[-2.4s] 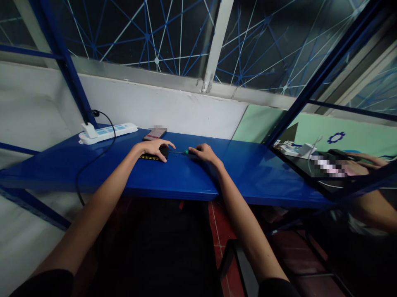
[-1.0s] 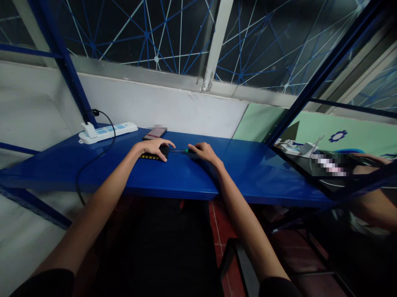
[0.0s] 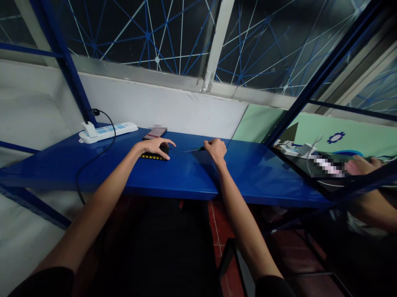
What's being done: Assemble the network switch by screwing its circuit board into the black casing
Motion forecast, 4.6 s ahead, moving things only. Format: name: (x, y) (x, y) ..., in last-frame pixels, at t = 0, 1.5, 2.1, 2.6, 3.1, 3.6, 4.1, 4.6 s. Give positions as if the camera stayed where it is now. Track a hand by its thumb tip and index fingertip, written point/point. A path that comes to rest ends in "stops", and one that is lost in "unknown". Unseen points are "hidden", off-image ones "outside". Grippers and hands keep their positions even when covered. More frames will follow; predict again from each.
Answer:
left hand: (169, 158)/(176, 146) (177, 155)/(178, 152) (177, 154)/(177, 154) (177, 154)/(177, 154) (178, 154)/(178, 154) (177, 153)/(176, 153) stops

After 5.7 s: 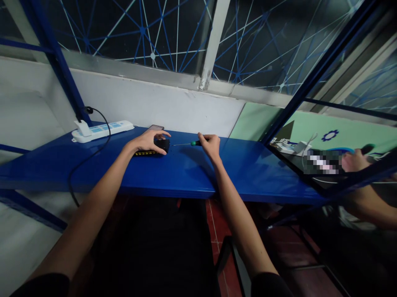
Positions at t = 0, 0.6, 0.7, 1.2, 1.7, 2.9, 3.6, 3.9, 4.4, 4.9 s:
green and black screwdriver: (194, 144) (191, 146) (191, 146) (190, 146) (187, 146) (185, 154) stops
right hand: (199, 133)/(202, 145) (195, 135)/(199, 147) (195, 135)/(199, 147) (193, 135)/(198, 146) (190, 141)/(194, 146) (186, 154)/(191, 152) (186, 150)/(192, 151) (185, 149)/(192, 154) stops

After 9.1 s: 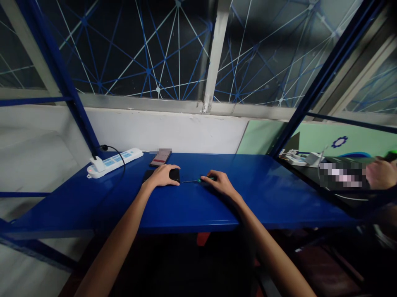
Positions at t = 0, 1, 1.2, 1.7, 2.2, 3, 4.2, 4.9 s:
green and black screwdriver: (199, 181) (199, 179) (199, 180) (200, 180) (202, 173) (204, 175) (207, 172) (207, 172)
left hand: (180, 183)/(181, 168) (179, 184)/(180, 168) (179, 183)/(180, 168) (179, 183)/(180, 168) (177, 184)/(179, 165) (175, 174)/(167, 158) (187, 178)/(186, 176) (187, 177)/(185, 176)
right hand: (202, 176)/(208, 179) (202, 178)/(207, 178) (202, 176)/(207, 181) (203, 176)/(206, 181) (206, 171)/(211, 174) (208, 173)/(212, 174) (210, 168)/(215, 170) (210, 169)/(215, 170)

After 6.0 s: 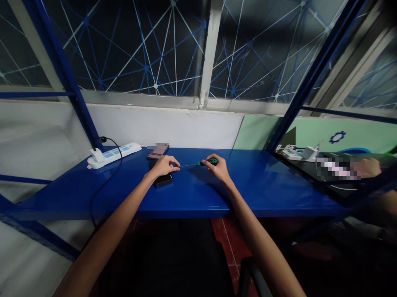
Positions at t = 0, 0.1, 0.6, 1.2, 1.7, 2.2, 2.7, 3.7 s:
left hand: (180, 168)/(179, 168) (178, 166)/(178, 166) (172, 161)/(169, 167) (171, 160)/(166, 168) (176, 161)/(172, 169) (179, 171)/(177, 174) (172, 161)/(174, 162) (174, 162)/(176, 163)

